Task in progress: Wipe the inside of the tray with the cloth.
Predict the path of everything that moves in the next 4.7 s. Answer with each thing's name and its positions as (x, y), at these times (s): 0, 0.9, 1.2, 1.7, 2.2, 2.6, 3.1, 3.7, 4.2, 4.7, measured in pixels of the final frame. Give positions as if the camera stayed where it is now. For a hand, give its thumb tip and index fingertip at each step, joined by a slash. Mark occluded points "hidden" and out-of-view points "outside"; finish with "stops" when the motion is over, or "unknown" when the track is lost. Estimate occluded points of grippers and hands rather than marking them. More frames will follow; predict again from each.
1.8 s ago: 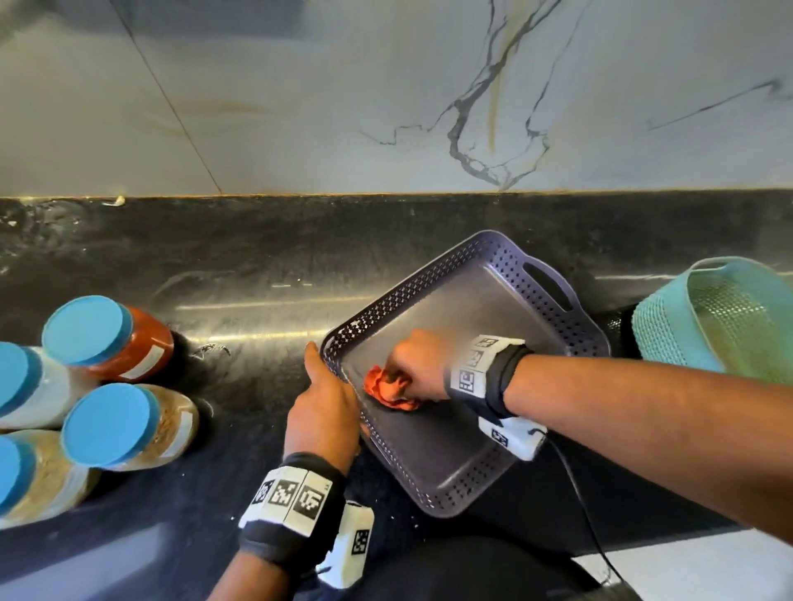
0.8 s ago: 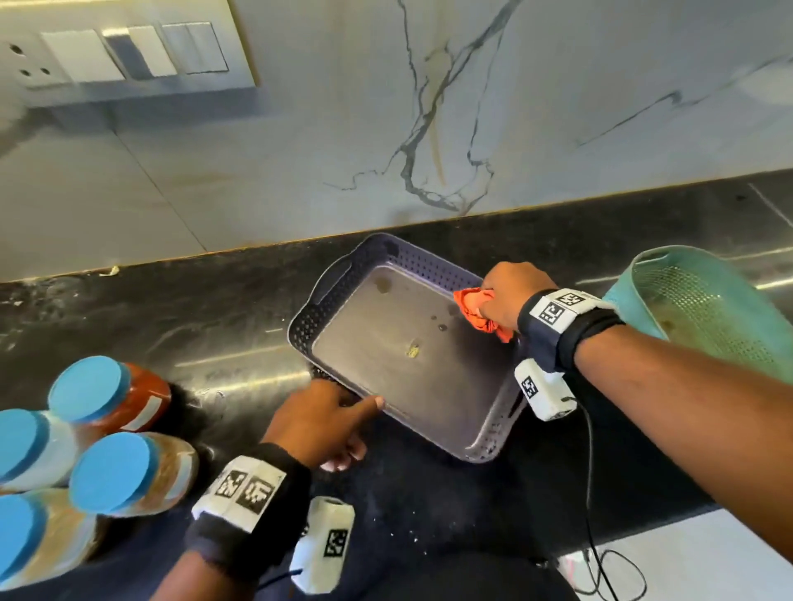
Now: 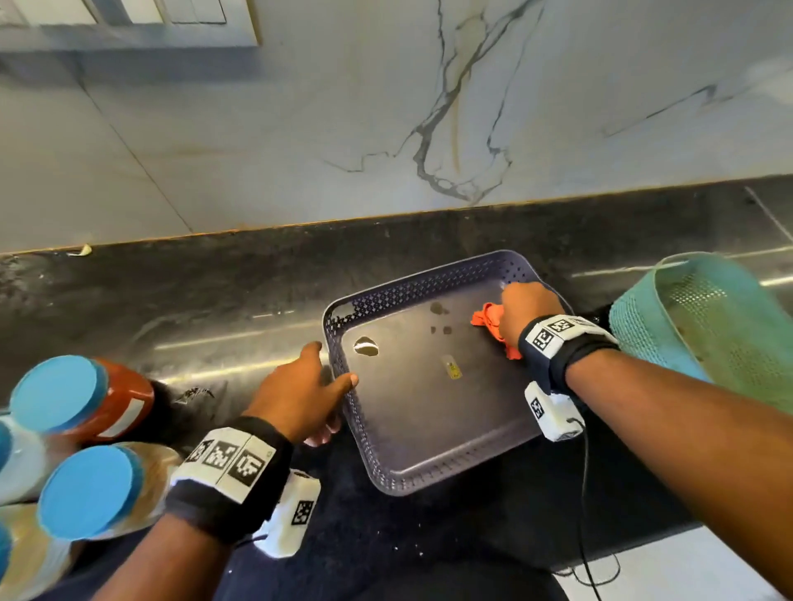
purple perforated plastic tray: (449, 369) (446, 366) (448, 367) (447, 373) (448, 373) (446, 377) (442, 377) (451, 377) (462, 384) (463, 377)
orange cloth: (494, 326) (491, 313) (372, 329) (345, 355) (371, 374) (373, 442) (452, 325) (419, 375) (346, 334) (358, 380)
left hand: (355, 373)/(334, 359) (342, 361)/(350, 383) (338, 363)/(355, 385) (346, 384)/(333, 369) (342, 383)/(328, 358) (336, 392)/(317, 352) (333, 398)/(313, 340) (349, 387)/(329, 347) (350, 393)/(343, 332) (358, 380)/(340, 355)
right hand: (497, 308)/(511, 307) (489, 292)/(503, 306) (383, 331)/(388, 344) (353, 359)/(355, 357) (384, 372)/(374, 372) (395, 447)/(394, 446) (456, 320)/(463, 333) (428, 367)/(426, 373) (353, 330)/(358, 331) (365, 383)/(363, 380)

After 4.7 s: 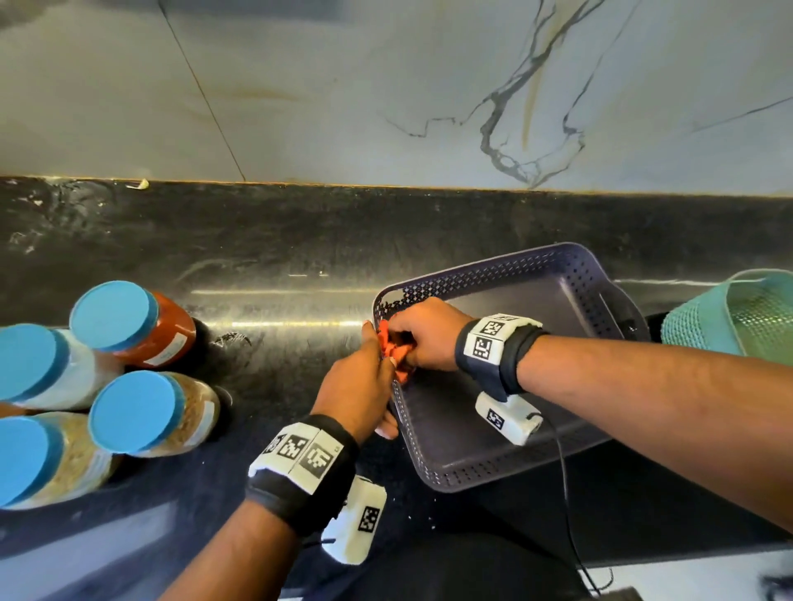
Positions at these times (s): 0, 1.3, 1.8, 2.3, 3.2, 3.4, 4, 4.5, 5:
purple perforated plastic tray: (503, 364) (512, 371) (516, 371) (527, 378) (525, 388) (529, 397) (518, 396) (501, 367) (501, 367)
orange cloth: (394, 351) (398, 334) (403, 369) (417, 375) (415, 428) (407, 371) (399, 384) (420, 459) (427, 475)
left hand: (395, 350)/(379, 323) (407, 386)/(414, 347) (413, 397)/(415, 341) (422, 406)/(421, 346) (396, 356)/(393, 357) (396, 352)/(398, 354) (389, 334)/(386, 362) (369, 326)/(363, 348) (375, 319)/(368, 338)
right hand: (401, 354)/(399, 351) (412, 343)/(410, 333) (401, 359)/(405, 358) (423, 360)/(424, 359) (424, 432)/(422, 423) (411, 368)/(421, 364) (400, 375)/(399, 368) (417, 466)/(411, 442) (442, 473)/(428, 462)

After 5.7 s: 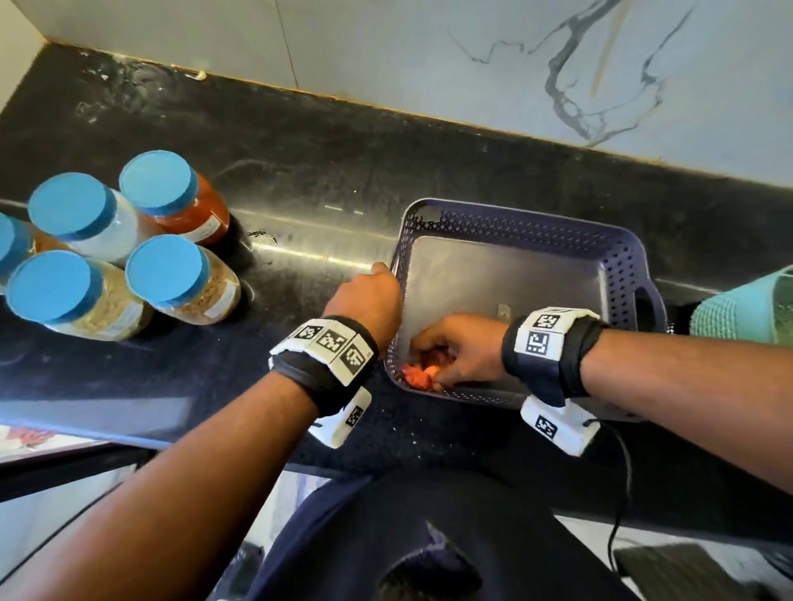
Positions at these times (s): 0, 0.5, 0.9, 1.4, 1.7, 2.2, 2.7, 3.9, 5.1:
purple perforated plastic tray: (515, 307) (525, 307) (521, 311) (510, 295) (498, 298) (487, 282) (488, 268) (501, 281) (494, 275)
orange cloth: (424, 371) (424, 369) (515, 391) (419, 350) (550, 397) (447, 351) (515, 364) (467, 350) (463, 385)
left hand: (381, 299)/(377, 287) (387, 293)/(382, 283) (382, 288)/(378, 276) (379, 261)/(371, 255) (367, 255)/(358, 248) (364, 239)/(355, 236) (402, 177)/(373, 173) (416, 265)/(398, 262) (401, 234)/(387, 228)
right hand: (436, 380)/(418, 370) (432, 365)/(414, 363) (534, 378)/(520, 391) (433, 354)/(409, 350) (575, 387)/(551, 401) (459, 341)/(435, 351) (535, 365)/(514, 365) (461, 347)/(456, 331) (471, 380)/(462, 378)

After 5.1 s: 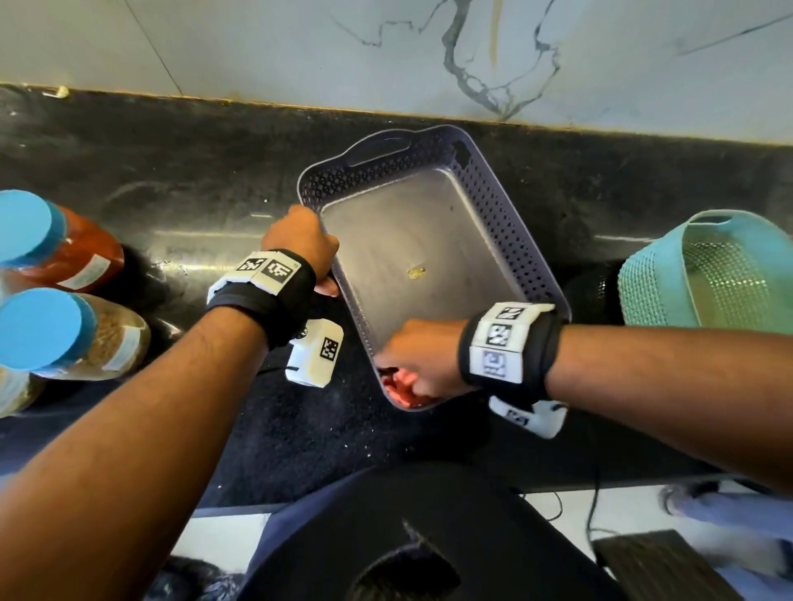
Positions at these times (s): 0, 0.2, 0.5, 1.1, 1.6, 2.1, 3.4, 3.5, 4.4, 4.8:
purple perforated plastic tray: (425, 266) (430, 271) (433, 267) (418, 254) (419, 249) (422, 250) (456, 274) stops
orange cloth: (405, 388) (412, 392) (497, 359) (377, 361) (403, 363) (434, 353) (381, 371) (414, 369) (481, 358) (451, 350)
left hand: (320, 240)/(306, 234) (321, 239)/(318, 237) (327, 239)/(320, 234) (338, 317)/(323, 323) (331, 309)/(323, 313) (321, 274)/(303, 274) (345, 321)/(336, 317) (343, 322)/(337, 317) (325, 303)/(320, 288) (330, 302)/(329, 288)
right hand: (412, 381)/(403, 381) (429, 376)/(429, 388) (497, 350)/(517, 353) (409, 362)/(383, 366) (434, 364)/(398, 370) (463, 346)/(453, 357) (397, 392)/(416, 383) (433, 379)/(444, 374) (489, 360)/(465, 365) (447, 352)/(432, 342)

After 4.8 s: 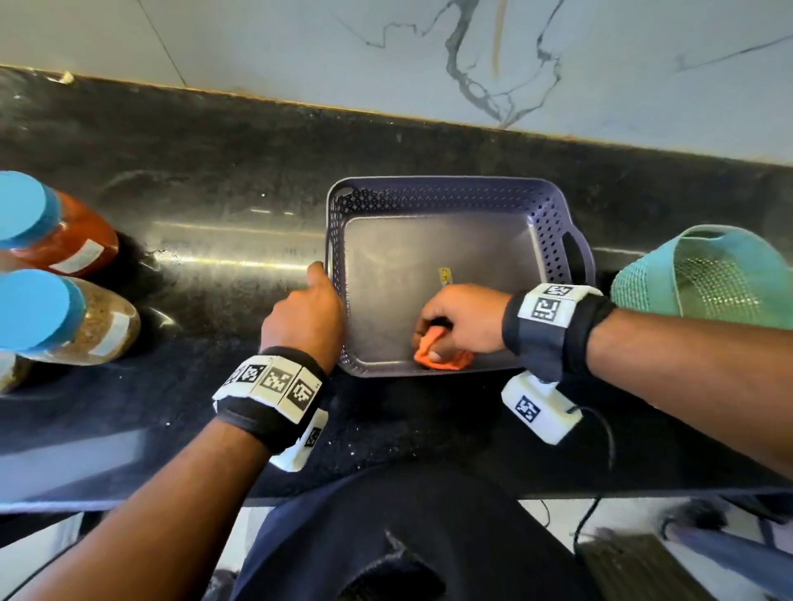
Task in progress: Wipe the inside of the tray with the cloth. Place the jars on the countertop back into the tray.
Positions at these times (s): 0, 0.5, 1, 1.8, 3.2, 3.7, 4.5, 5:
purple perforated plastic tray: (450, 276) (453, 278) (453, 285) (451, 273) (448, 262) (430, 258) (388, 203) (388, 203)
orange cloth: (440, 352) (525, 357) (371, 337) (415, 316) (688, 332) (688, 332) hidden hidden
left hand: (320, 298)/(321, 284) (322, 284)/(316, 281) (328, 286)/(321, 285) (323, 286)/(318, 286) (467, 289)/(493, 276) (344, 288)/(283, 216) (255, 213)/(221, 159) outside
right hand: (435, 354)/(421, 343) (529, 348)/(514, 350) (394, 335)/(379, 335) (417, 307)/(426, 308) (759, 280)/(741, 286) (514, 303)/(574, 238) (414, 219)/(445, 156) (43, 320)/(29, 271)

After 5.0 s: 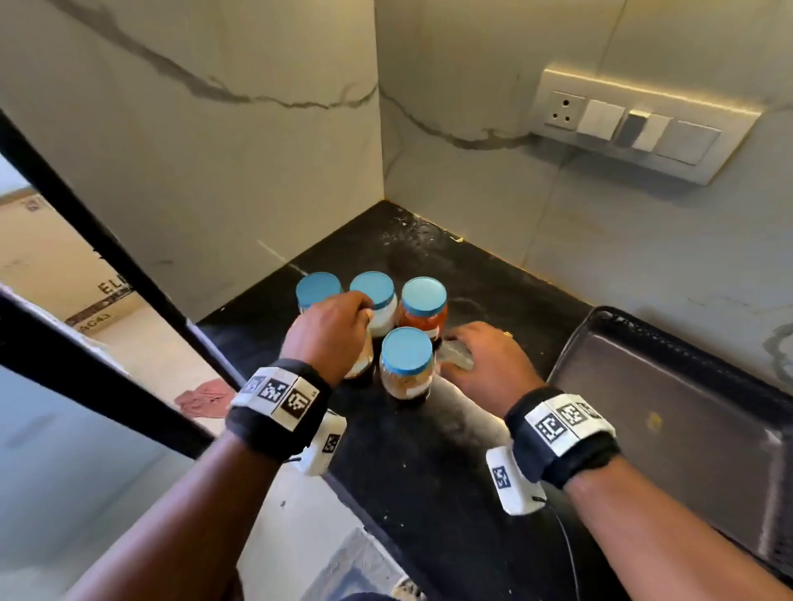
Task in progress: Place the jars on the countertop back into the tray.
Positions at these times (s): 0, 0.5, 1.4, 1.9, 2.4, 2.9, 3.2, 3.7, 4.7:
blue-lidded jar of red powder: (424, 309) (424, 309) (424, 309) (424, 309) (424, 309) (424, 309) (424, 309) (415, 313) (730, 358)
blue-lidded jar of white powder: (375, 300) (375, 300) (375, 300) (375, 300) (375, 300) (375, 300) (375, 302) (375, 305) (598, 328)
blue-lidded jar of brown spice: (406, 363) (400, 367) (676, 374) (683, 378) (682, 370) (687, 368) (687, 368) (687, 368) hidden
blue-lidded jar of pale yellow spice: (358, 354) (348, 343) (581, 324) (626, 346) (630, 343) stops
left hand: (365, 303)/(371, 301) (363, 349)/(336, 300) (600, 335)/(605, 285) (640, 355)/(652, 317) (642, 353)/(650, 313) (598, 301)/(602, 274) (460, 271)/(461, 251) (383, 312)/(377, 257) (613, 346)/(623, 287)
right hand: (435, 364)/(439, 335) (415, 373)/(384, 329) (668, 373)/(710, 339) (671, 377)/(702, 349) (670, 372)/(696, 338) (679, 336)/(696, 306) (540, 304)/(545, 279) (408, 318)/(415, 267) (728, 351)/outside

